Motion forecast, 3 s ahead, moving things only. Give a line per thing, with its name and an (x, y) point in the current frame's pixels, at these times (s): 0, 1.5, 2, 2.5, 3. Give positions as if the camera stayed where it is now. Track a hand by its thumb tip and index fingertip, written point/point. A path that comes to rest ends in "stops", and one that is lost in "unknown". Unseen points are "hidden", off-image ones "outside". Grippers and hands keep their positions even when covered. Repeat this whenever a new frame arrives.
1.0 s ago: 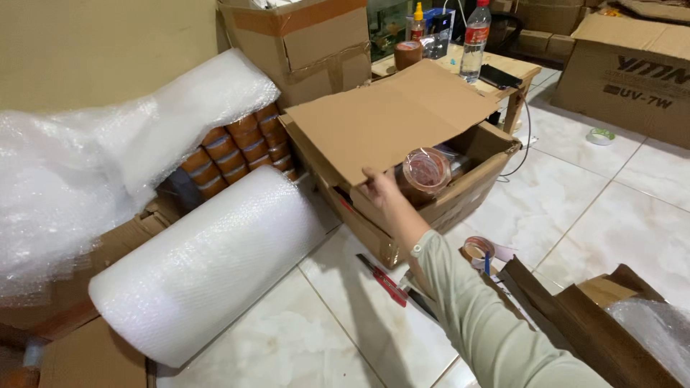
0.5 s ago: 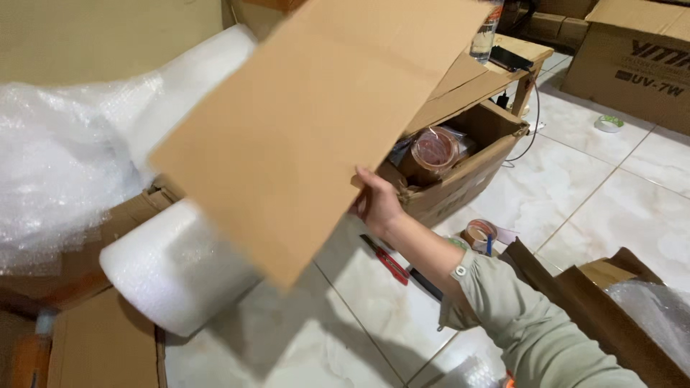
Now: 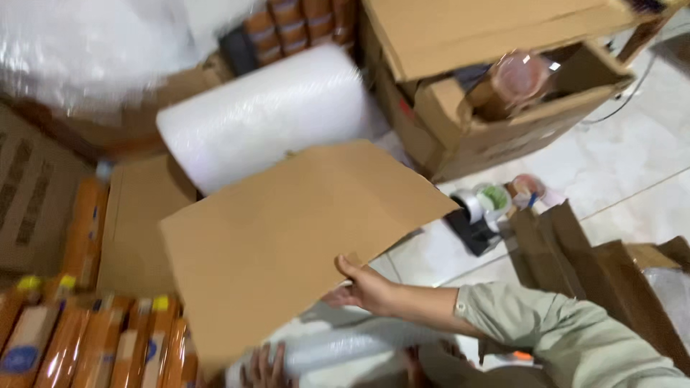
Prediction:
flat brown cardboard sheet: (296, 239) (329, 226) stops
long bubble-wrapped tube: (340, 347) (351, 268) (354, 269) (363, 261) (380, 256)
black tape dispenser: (472, 224) (472, 224) (472, 224) (471, 216) (490, 224)
left hand: (296, 374)/(281, 346) (304, 319)/(309, 307) (332, 308)/(335, 302) (335, 307)/(339, 297) (250, 343)/(232, 352)
right hand: (339, 257)/(323, 272) (380, 274)/(361, 258) (384, 273)/(365, 256) (474, 245)/(497, 218) (489, 250)/(526, 235)

